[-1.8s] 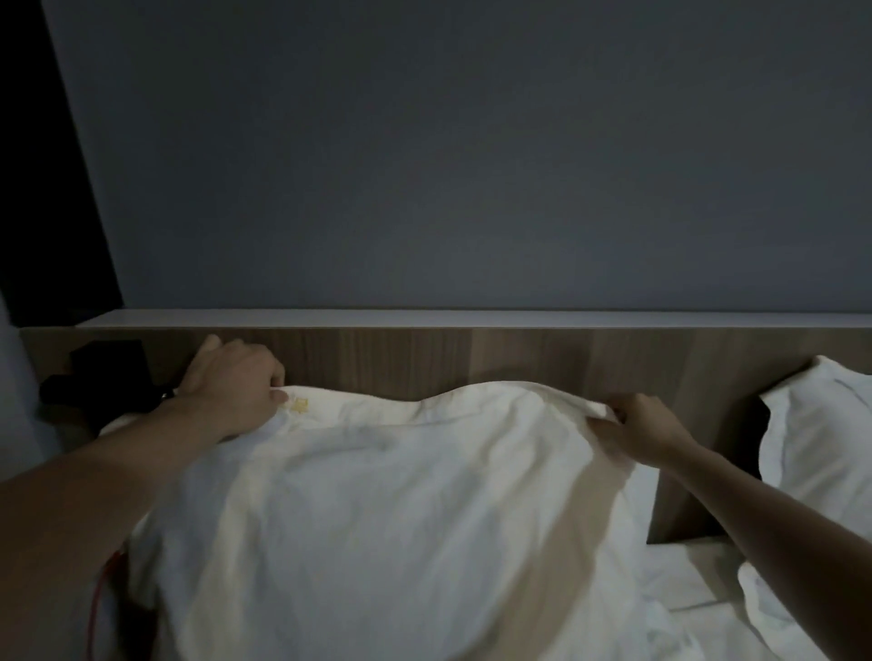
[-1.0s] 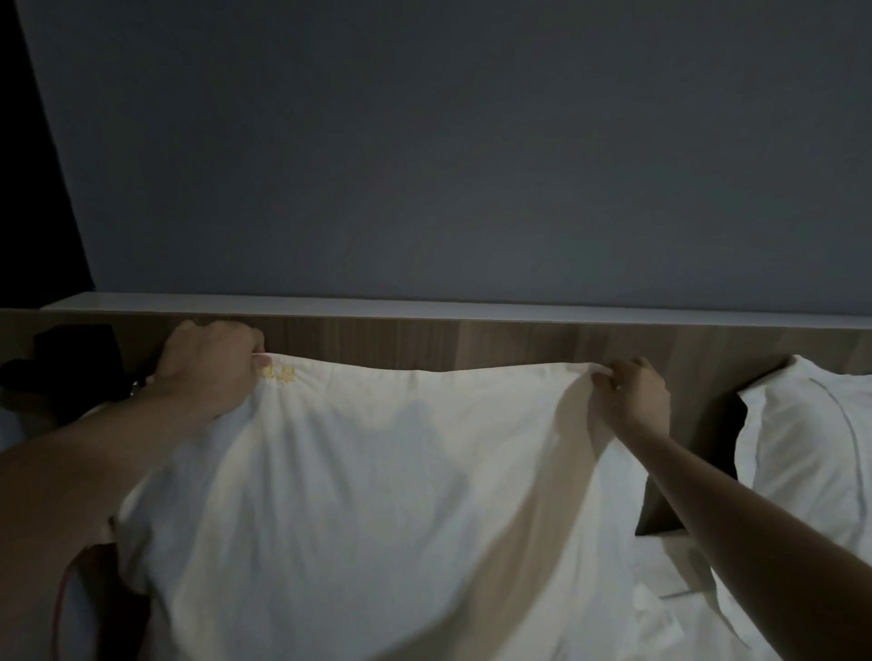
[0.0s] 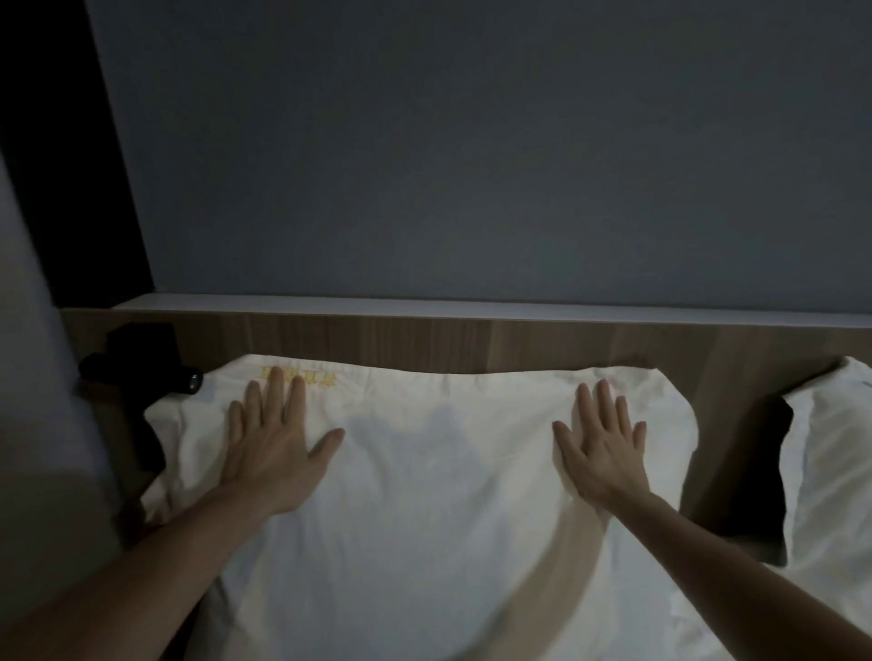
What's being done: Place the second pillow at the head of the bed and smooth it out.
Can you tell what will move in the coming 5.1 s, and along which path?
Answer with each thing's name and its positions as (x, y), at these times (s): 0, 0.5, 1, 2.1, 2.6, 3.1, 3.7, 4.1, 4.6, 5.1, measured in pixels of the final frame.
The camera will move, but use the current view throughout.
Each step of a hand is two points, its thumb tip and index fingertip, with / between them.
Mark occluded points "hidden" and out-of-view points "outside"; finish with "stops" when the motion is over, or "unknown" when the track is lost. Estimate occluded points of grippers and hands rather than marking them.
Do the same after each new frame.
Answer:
left hand: (338, 422)/(294, 372) (341, 422)/(297, 369) (334, 419)/(297, 366) (332, 418)/(297, 363) (334, 421)/(297, 366) (334, 425)/(298, 370) (333, 429)/(302, 373) (334, 458)/(310, 392) (323, 625)/(330, 538) outside
right hand: (560, 424)/(585, 384) (674, 387)/(686, 375) (654, 394)/(651, 399) (652, 396)/(653, 396) (633, 375)/(637, 375) (593, 398)/(634, 374) (555, 406)/(602, 375) (549, 419)/(587, 382) (496, 569)/(519, 514) outside

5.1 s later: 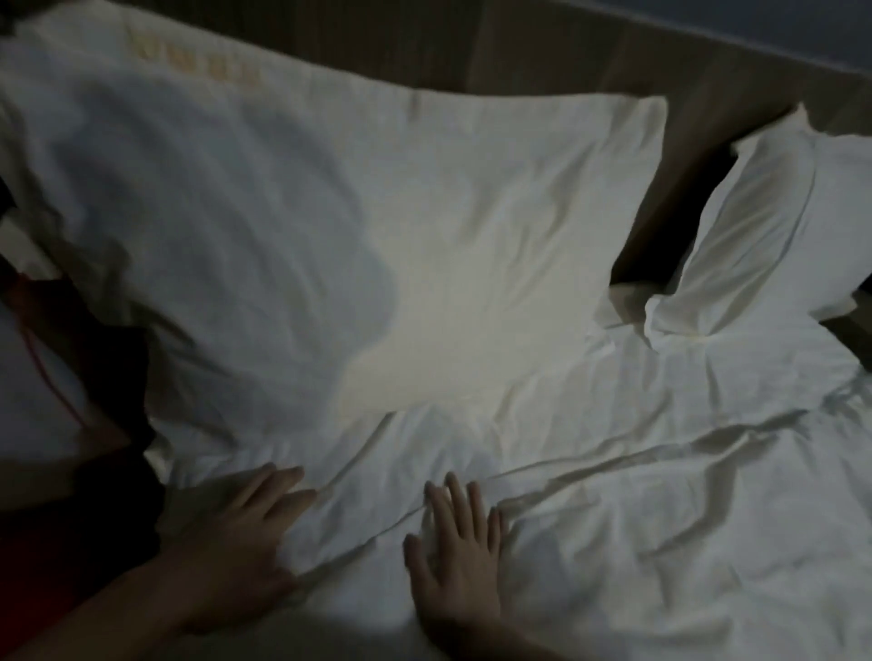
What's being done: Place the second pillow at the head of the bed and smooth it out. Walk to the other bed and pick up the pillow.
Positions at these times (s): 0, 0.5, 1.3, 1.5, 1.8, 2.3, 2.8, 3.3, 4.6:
left hand: (303, 574)/(322, 483) (288, 592)/(309, 513) unknown
right hand: (403, 544)/(421, 484) (412, 528)/(429, 479) unknown

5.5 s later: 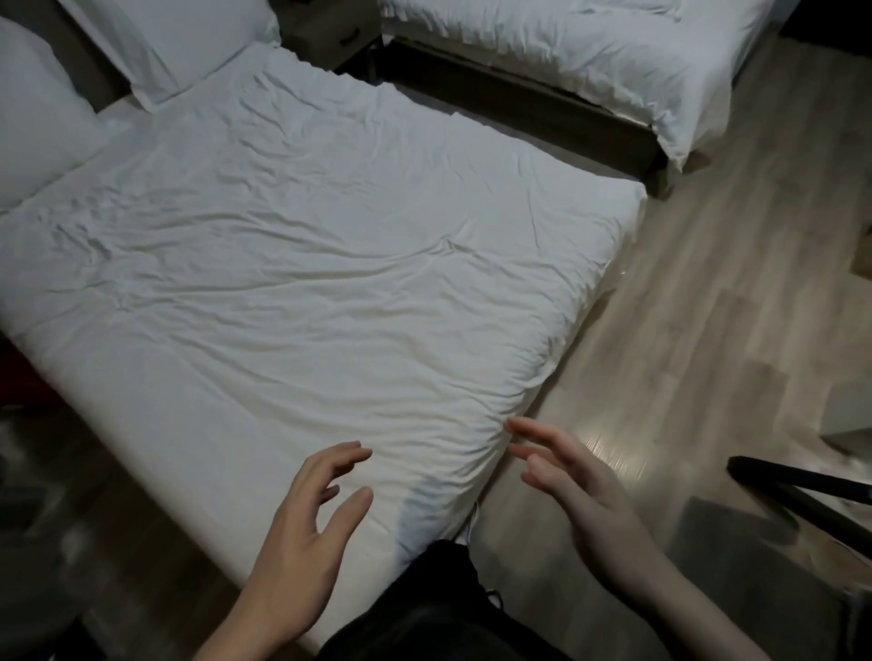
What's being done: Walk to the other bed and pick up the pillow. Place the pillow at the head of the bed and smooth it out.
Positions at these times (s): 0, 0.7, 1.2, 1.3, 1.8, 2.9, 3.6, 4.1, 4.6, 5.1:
white pillow with gold lettering: (632, 7) (632, 7) (632, 7) (632, 7) (632, 7) (632, 7) (632, 7) (632, 7) outside outside
left hand: (375, 478)/(383, 439) (616, 222)/(620, 208) (728, 99)/(716, 95) (725, 84)/(722, 75) outside outside outside outside outside outside
right hand: (530, 451)/(517, 422) (769, 243)/(746, 226) (835, 79)/(817, 63) (829, 70)/(814, 55) outside outside outside outside outside outside

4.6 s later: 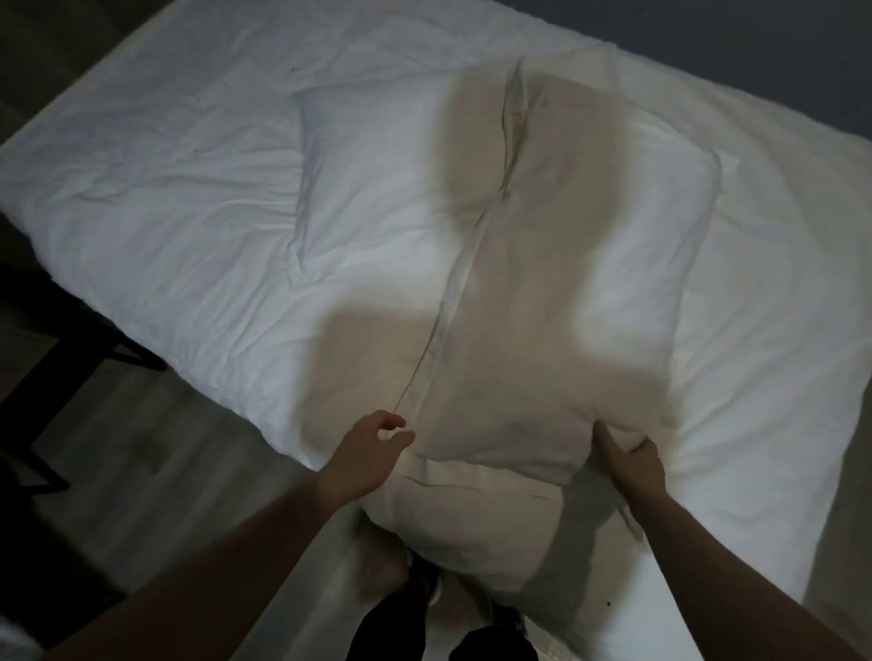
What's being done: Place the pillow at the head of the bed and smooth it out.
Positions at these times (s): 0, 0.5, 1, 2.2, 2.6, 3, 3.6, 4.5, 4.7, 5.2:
white pillow with gold lettering: (565, 279) (558, 357) (527, 475) (456, 525) (423, 605) (415, 638) (196, 657) outside outside outside
left hand: (414, 431)/(406, 426) (413, 429)/(363, 438) (375, 545)/(325, 550) outside outside outside outside outside outside outside
right hand: (602, 427)/(628, 445) (597, 506)/(626, 547) outside (521, 427)/(501, 316) (499, 554)/(489, 521) outside outside outside outside outside

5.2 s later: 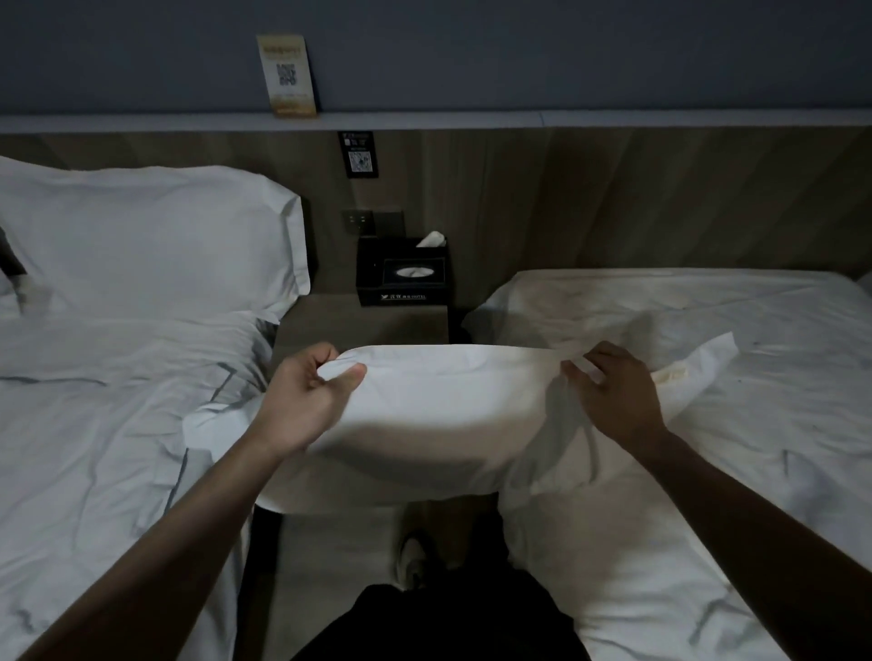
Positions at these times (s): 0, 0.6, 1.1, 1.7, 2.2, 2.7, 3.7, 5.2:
white pillow with gold lettering: (443, 425) (468, 317) (464, 307) (492, 322) (509, 330) (533, 305) (595, 241) (588, 235)
left hand: (361, 359)/(331, 378) (412, 258)/(403, 271) (423, 248)/(418, 259) (465, 254)/(454, 267) (468, 265)/(462, 273) (492, 222)/(480, 244) (527, 188)/(519, 203) (481, 173)/(480, 167)
right hand: (568, 358)/(576, 373) (555, 255)/(560, 276) (524, 258)/(531, 273) (537, 270)/(543, 285) (552, 275)/(566, 281) (594, 237)/(589, 237) (645, 172)/(646, 173) (692, 159)/(690, 161)

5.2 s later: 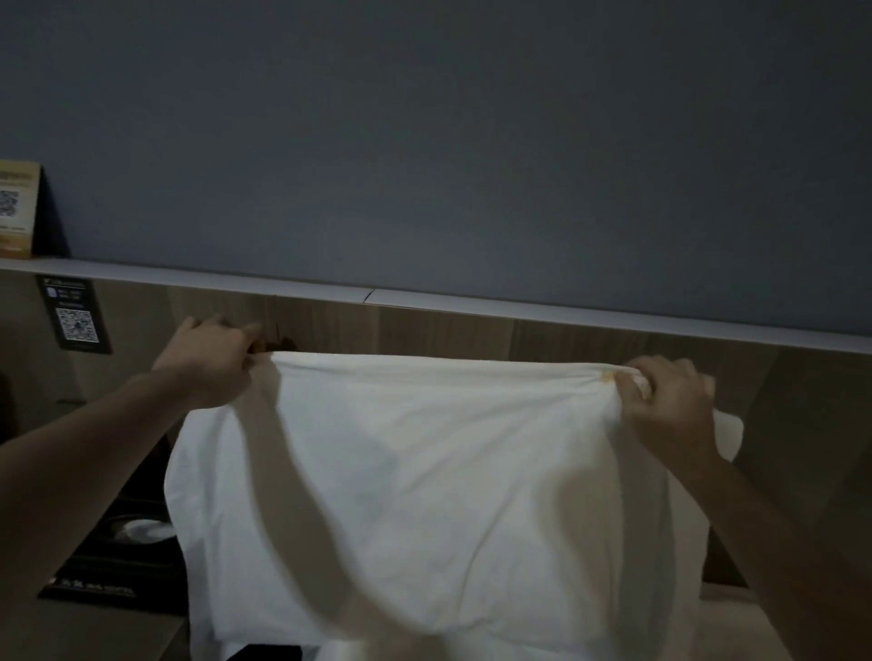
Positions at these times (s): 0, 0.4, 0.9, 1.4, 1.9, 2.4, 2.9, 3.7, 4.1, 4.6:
white pillow with gold lettering: (443, 502) (445, 502) (440, 500) (453, 515) (449, 518) (446, 531) (448, 533) (449, 518) stops
left hand: (248, 360)/(254, 351) (259, 349)/(255, 336) (257, 347)/(244, 346) (236, 451)/(185, 452) (235, 476)/(217, 515) (239, 467)/(223, 500) (254, 388)/(219, 375) (275, 356)/(272, 364) (268, 372)/(263, 356) (239, 404)/(239, 414)
right hand: (625, 379)/(623, 382) (624, 375)/(630, 379) (617, 380)/(618, 383) (662, 479)/(712, 459) (691, 512)/(687, 514) (686, 521)/(686, 533) (646, 441)/(676, 421) (622, 397)/(619, 401) (575, 398)/(576, 390) (518, 410)/(525, 403)

